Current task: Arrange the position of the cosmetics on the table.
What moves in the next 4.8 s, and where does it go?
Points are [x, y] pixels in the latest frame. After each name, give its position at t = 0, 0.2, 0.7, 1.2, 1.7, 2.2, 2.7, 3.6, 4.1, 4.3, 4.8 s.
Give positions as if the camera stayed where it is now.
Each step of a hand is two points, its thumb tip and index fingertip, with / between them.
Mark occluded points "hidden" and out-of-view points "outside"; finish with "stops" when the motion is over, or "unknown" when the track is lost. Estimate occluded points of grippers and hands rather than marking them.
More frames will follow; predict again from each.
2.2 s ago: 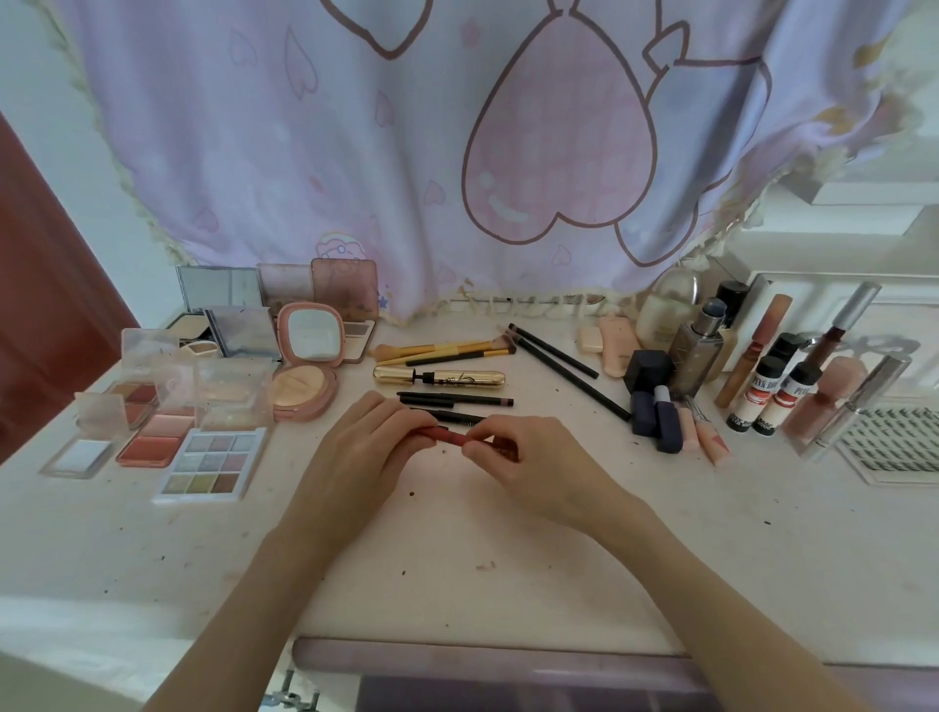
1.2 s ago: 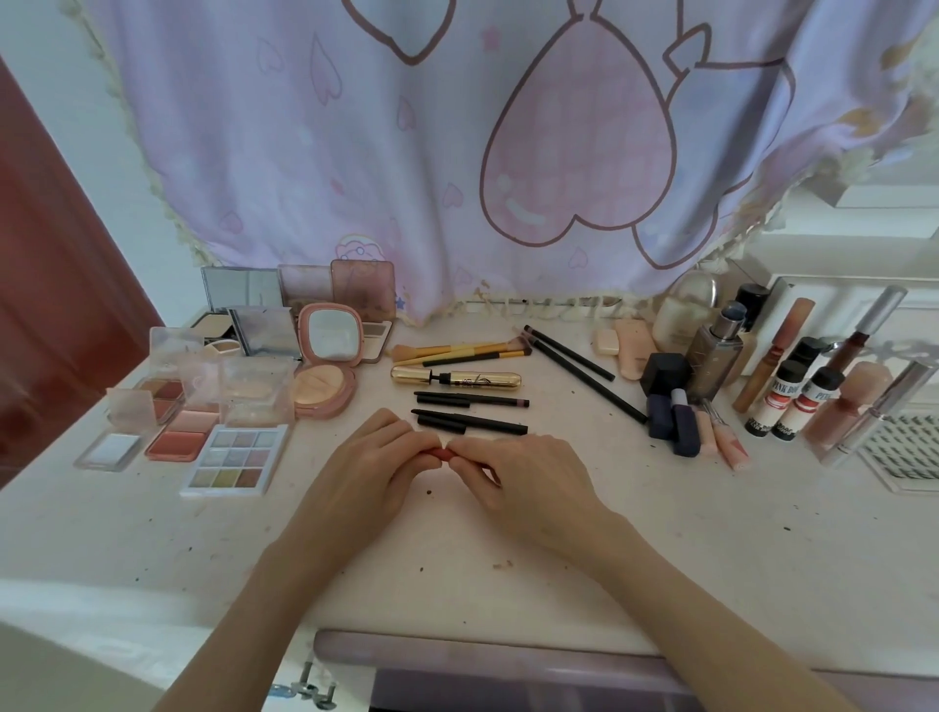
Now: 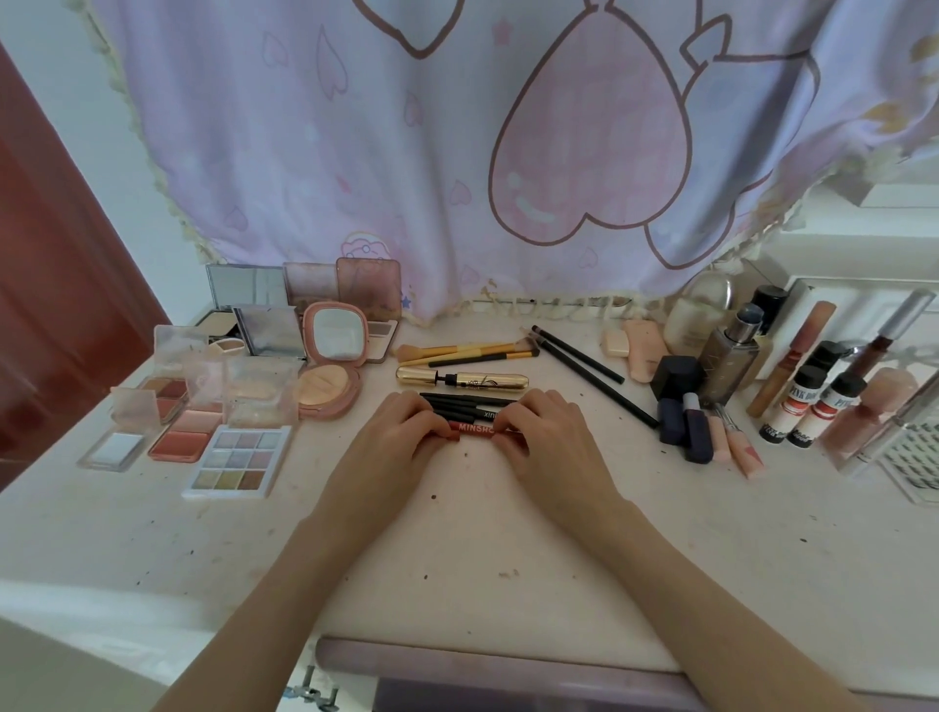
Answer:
long black eyebrow pencil: [596, 382] [596, 382] [595, 380] [601, 369] [508, 429] [506, 450] [552, 461] [500, 458] stops
small clear pencil cap: [534, 339] [534, 339] [536, 339] [546, 326] [437, 412] [419, 426] [401, 438] [437, 450] stops
black eyeliner with mauve end: [578, 355] [578, 355] [578, 355] [578, 355] [578, 355] [578, 355] [578, 355] [578, 355] [562, 344] [550, 339] [485, 475]
left hand: [446, 430]/[445, 434] [444, 428]/[448, 424] [446, 431]/[442, 415] [417, 405]/[418, 390] [448, 423]/[439, 386] [472, 442]/[448, 447] [401, 451]/[417, 408] [424, 449]/[419, 445] [424, 442]/[420, 432] [419, 435]/[412, 402] [436, 453]/[434, 435]
right hand: [499, 440]/[501, 439] [498, 438]/[499, 430] [589, 377]/[595, 364] [614, 367]/[617, 365] [515, 427]/[512, 432] [494, 448]/[479, 425] [549, 449]/[528, 425] [537, 379]/[536, 366] [588, 351]/[582, 350] [565, 346]/[568, 353] [483, 462]/[470, 460]

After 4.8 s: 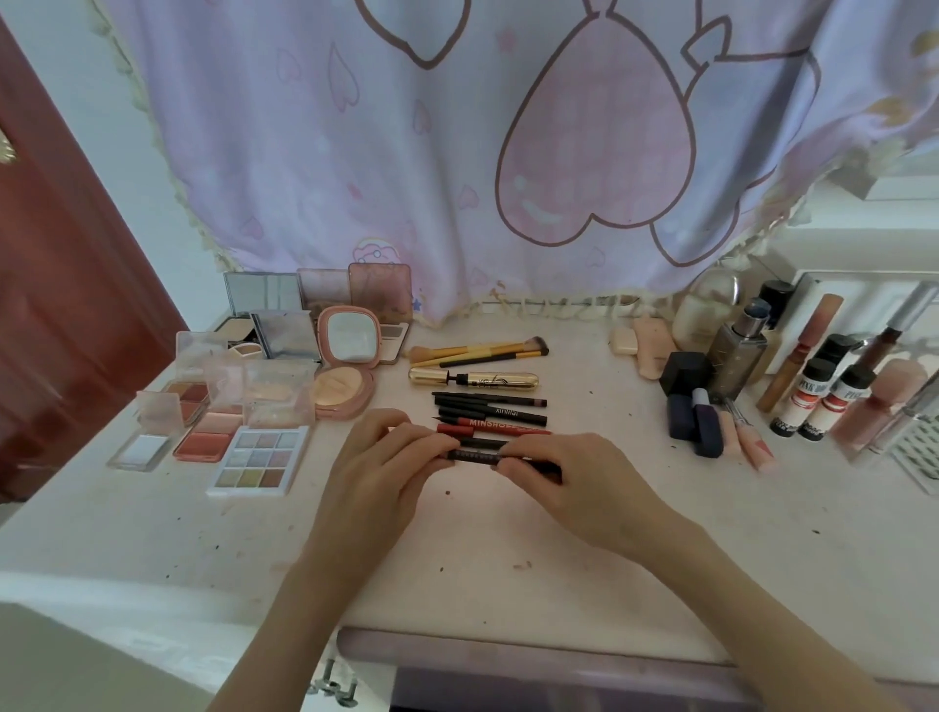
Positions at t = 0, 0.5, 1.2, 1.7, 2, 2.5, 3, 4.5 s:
black eyeliner with mauve end: [499, 460] [501, 463] [510, 407] [584, 386] [577, 419] [512, 468] [489, 461] [494, 458]
black eyeliner cap: hidden hidden [448, 445] [446, 433] [453, 437] [394, 442] [442, 483] [452, 461]
left hand: [450, 449]/[447, 433] [450, 450]/[444, 438] [478, 469]/[447, 459] [424, 436]/[417, 462] [432, 443]/[436, 447] [384, 450]/[400, 429] [424, 476]/[431, 470] [430, 345]/[440, 341]
right hand: [495, 457]/[482, 456] [494, 462]/[483, 457] [490, 403]/[479, 407] [566, 380]/[552, 380] [558, 414]/[539, 412] [509, 466]/[506, 459] [500, 457]/[495, 459] [510, 337]/[499, 339]

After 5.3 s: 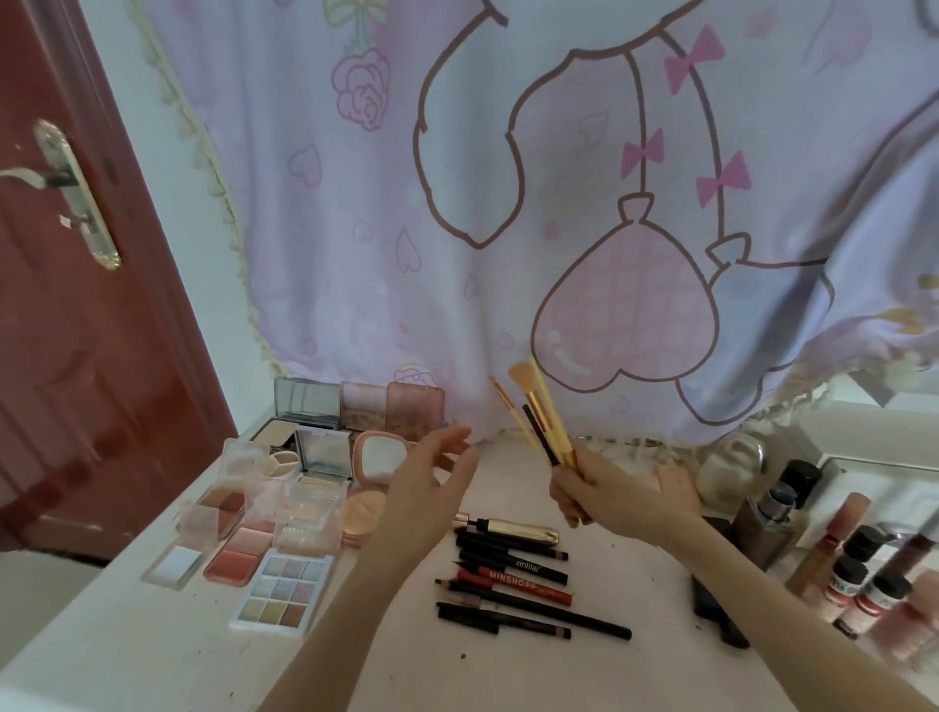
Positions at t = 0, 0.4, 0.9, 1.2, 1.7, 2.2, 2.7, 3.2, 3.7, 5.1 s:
bunch of makeup brushes: [549, 430] [554, 458] [594, 465] [594, 464] [572, 466] [608, 472] [585, 458] [541, 536] [535, 545] [487, 587]
left hand: [476, 447]/[477, 427] [530, 439]/[528, 469] [494, 400]/[503, 394] [484, 436]/[520, 414] [535, 452]/[538, 441] [598, 505]/[578, 475] [509, 497]/[541, 472] [524, 531]/[538, 532] [501, 483]/[513, 484] [505, 548]/[514, 568]
right hand: [549, 468]/[550, 475] [544, 497]/[527, 513] [565, 487]/[546, 494] [561, 487]/[542, 493] [551, 494]/[534, 512] [561, 484]/[548, 500] [537, 460]/[532, 471] [517, 564]/[518, 594] [511, 575]/[490, 604] [541, 533]/[519, 495]

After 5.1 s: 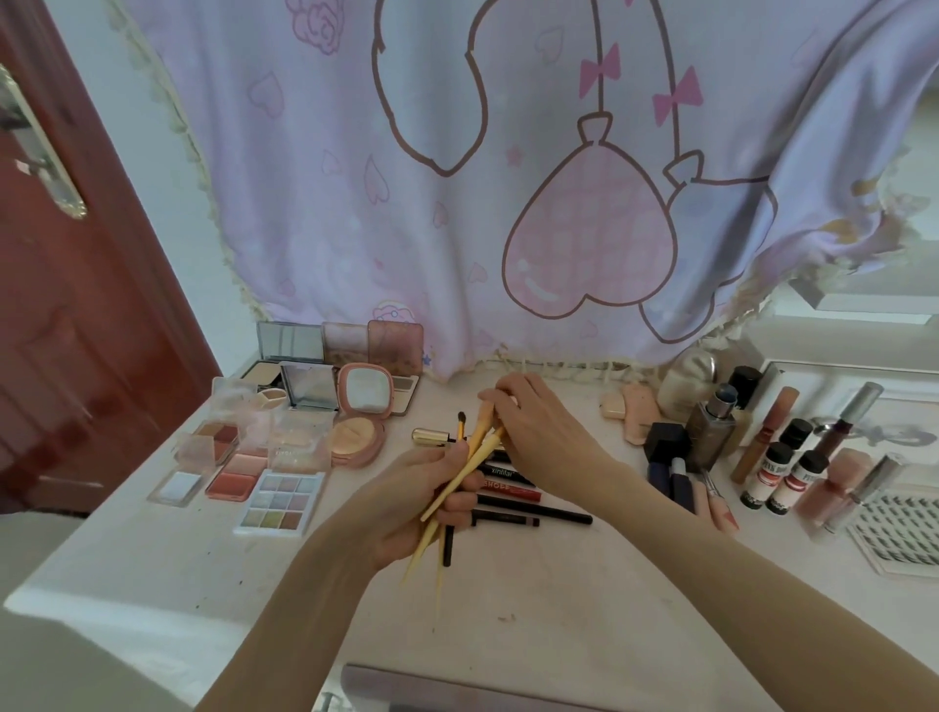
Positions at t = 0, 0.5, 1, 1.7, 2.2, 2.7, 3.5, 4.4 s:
bunch of makeup brushes: [459, 477] [420, 432] [407, 453] [403, 460] [308, 476] [218, 504] [199, 540] [200, 543]
left hand: [475, 444]/[484, 461] [422, 442]/[433, 446] [418, 467]/[426, 466] [415, 486]/[426, 509] [334, 506]/[339, 524] [125, 536]/[140, 520] [162, 580]/[186, 537] [184, 600]/[207, 555]
right hand: [512, 442]/[490, 409] [440, 417]/[425, 412] [416, 441]/[404, 434] [371, 457]/[385, 466] [272, 464]/[302, 483] [209, 508]/[225, 494] [223, 575]/[224, 568] [227, 615]/[255, 557]

